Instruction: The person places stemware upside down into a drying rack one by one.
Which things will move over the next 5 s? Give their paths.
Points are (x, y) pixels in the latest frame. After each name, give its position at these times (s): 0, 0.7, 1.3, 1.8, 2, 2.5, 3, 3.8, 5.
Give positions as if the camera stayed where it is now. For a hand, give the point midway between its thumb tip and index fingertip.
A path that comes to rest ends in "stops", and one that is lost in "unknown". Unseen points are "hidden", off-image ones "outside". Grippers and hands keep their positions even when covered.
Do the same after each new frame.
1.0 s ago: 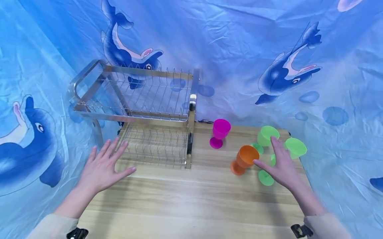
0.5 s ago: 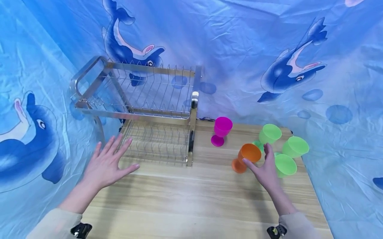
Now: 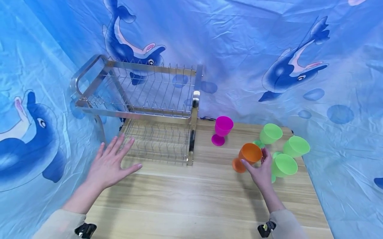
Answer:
orange plastic goblet: (247, 157) (247, 156) (250, 152) (248, 148) (243, 148) (232, 152) (225, 151) (224, 151) (210, 153)
left hand: (131, 153) (135, 154) (138, 156) (148, 161) (157, 164) (189, 169) (205, 160) (209, 159) (194, 160)
right hand: (252, 154) (249, 153) (253, 149) (250, 145) (246, 146) (237, 150) (231, 149) (231, 149) (228, 152)

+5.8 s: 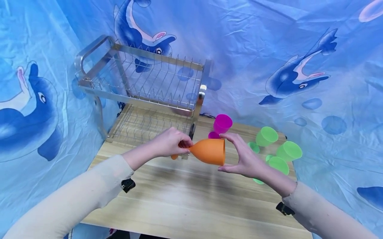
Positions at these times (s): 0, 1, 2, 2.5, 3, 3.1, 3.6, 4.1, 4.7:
orange plastic goblet: (205, 151) (211, 151) (219, 152) (218, 154) (217, 154) (217, 154) (215, 155) (212, 155) (199, 151)
left hand: (187, 152) (180, 143) (193, 154) (206, 140) (206, 142) (207, 142) (204, 142) (201, 140) (191, 134)
right hand: (216, 153) (222, 155) (232, 159) (229, 160) (227, 162) (227, 162) (225, 163) (222, 164) (235, 143)

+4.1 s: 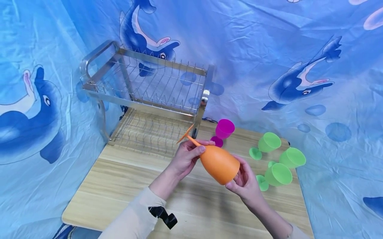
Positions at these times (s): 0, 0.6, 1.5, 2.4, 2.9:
orange plastic goblet: (215, 161) (201, 156) (182, 140) (159, 106) (141, 60)
left hand: (204, 145) (194, 139) (182, 122) (165, 85) (143, 37)
right hand: (225, 170) (238, 149) (209, 93) (203, 90) (203, 91)

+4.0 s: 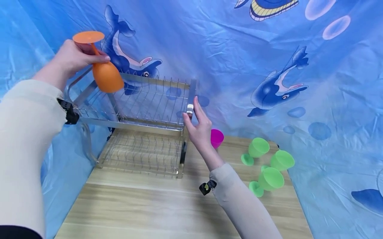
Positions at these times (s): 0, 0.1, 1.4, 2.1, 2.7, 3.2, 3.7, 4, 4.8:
orange plastic goblet: (106, 72) (107, 73) (109, 82) stops
left hand: (102, 54) (103, 55) (108, 64) (85, 67) (85, 89) (99, 122) (125, 149) (140, 162) (161, 174)
right hand: (186, 105) (186, 105) (186, 106) (185, 105) (187, 105) (189, 106) (207, 113) (215, 122) (218, 137)

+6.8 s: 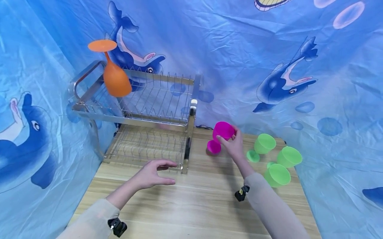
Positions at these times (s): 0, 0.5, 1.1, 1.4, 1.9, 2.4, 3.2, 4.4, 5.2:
magenta plastic goblet: (221, 135) (225, 142) (220, 154) (216, 156) (213, 156) (210, 155) (203, 160) (205, 161) (211, 160)
left hand: (173, 175) (185, 170) (202, 162) (203, 159) (204, 160) (203, 160) (193, 162) (190, 170) (195, 164)
right hand: (222, 131) (233, 137) (231, 147) (229, 148) (229, 148) (229, 147) (229, 152) (223, 158) (228, 159)

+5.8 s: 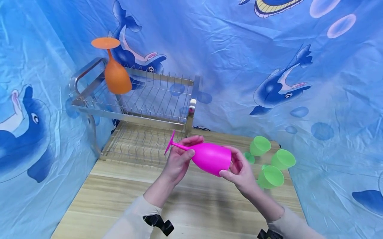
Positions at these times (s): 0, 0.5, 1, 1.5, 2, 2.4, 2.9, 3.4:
magenta plastic goblet: (207, 156) (205, 156) (203, 155) (199, 154) (191, 155) (178, 147) (159, 116) (144, 74)
left hand: (193, 144) (192, 142) (190, 140) (186, 138) (183, 134) (179, 115) (163, 97) (150, 54)
right hand: (218, 161) (215, 162) (213, 161) (210, 163) (225, 146) (206, 116) (191, 101) (190, 100)

